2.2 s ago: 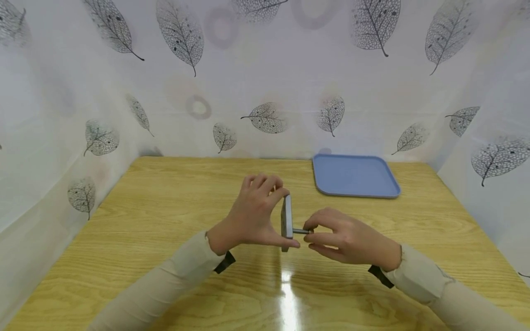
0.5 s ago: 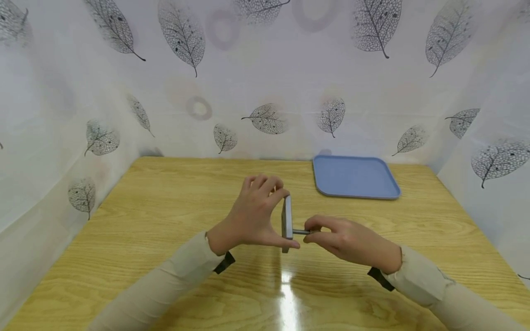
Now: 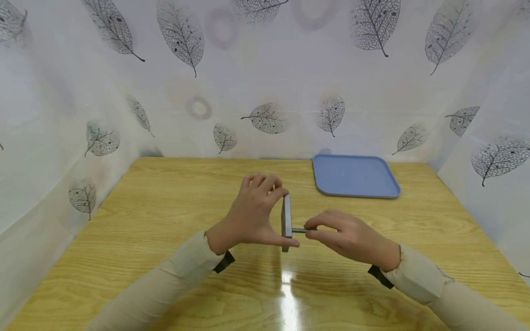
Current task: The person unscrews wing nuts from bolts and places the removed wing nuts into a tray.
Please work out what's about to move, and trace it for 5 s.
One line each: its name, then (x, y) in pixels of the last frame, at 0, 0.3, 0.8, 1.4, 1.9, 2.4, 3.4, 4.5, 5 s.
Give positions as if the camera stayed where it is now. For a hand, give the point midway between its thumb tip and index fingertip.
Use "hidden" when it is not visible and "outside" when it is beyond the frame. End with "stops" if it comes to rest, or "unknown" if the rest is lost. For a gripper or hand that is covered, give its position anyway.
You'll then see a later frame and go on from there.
right hand: (309, 237) (310, 241) (309, 249) (306, 240) (310, 241) (307, 243) (306, 242) (307, 238) (310, 239)

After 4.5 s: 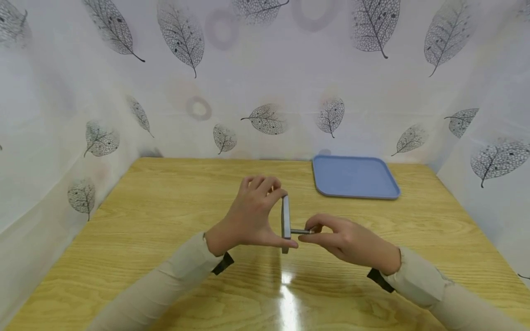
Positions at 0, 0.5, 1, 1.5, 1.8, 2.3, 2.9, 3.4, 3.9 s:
right hand: (307, 239) (310, 240) (311, 245) (310, 250) (310, 246) (312, 242) (310, 243) (311, 239) (313, 243)

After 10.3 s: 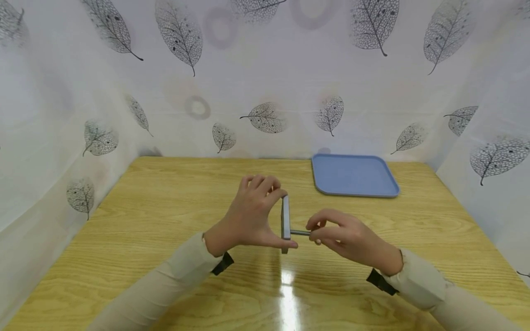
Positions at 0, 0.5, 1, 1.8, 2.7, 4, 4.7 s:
small metal wing nut: (317, 229) (314, 230) (311, 231) (316, 227) (361, 178) (359, 170) (360, 171)
right hand: (312, 239) (310, 247) (310, 238) (313, 233) (358, 183) (359, 173) (359, 171)

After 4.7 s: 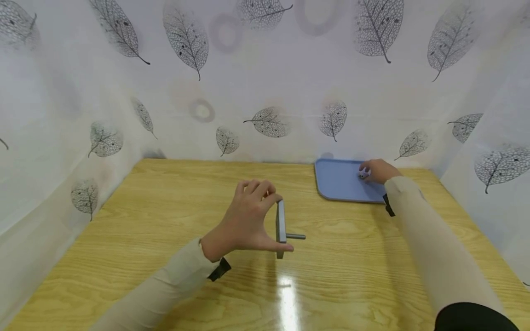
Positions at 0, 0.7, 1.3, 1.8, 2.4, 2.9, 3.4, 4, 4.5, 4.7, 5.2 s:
square metal plate with holes and a bolt: (281, 227) (278, 226) (280, 225) (283, 223) (285, 220) (288, 217) (286, 213) (281, 204) (271, 191) (266, 188) (263, 187)
left hand: (286, 227) (284, 226) (285, 225) (289, 221) (290, 219) (295, 216) (284, 210) (272, 200) (261, 190) (258, 187) (253, 187)
right hand: (361, 176) (358, 177) (316, 212) (284, 230) (280, 230) (286, 225) (292, 219) (292, 209) (279, 195) (274, 190) (269, 189)

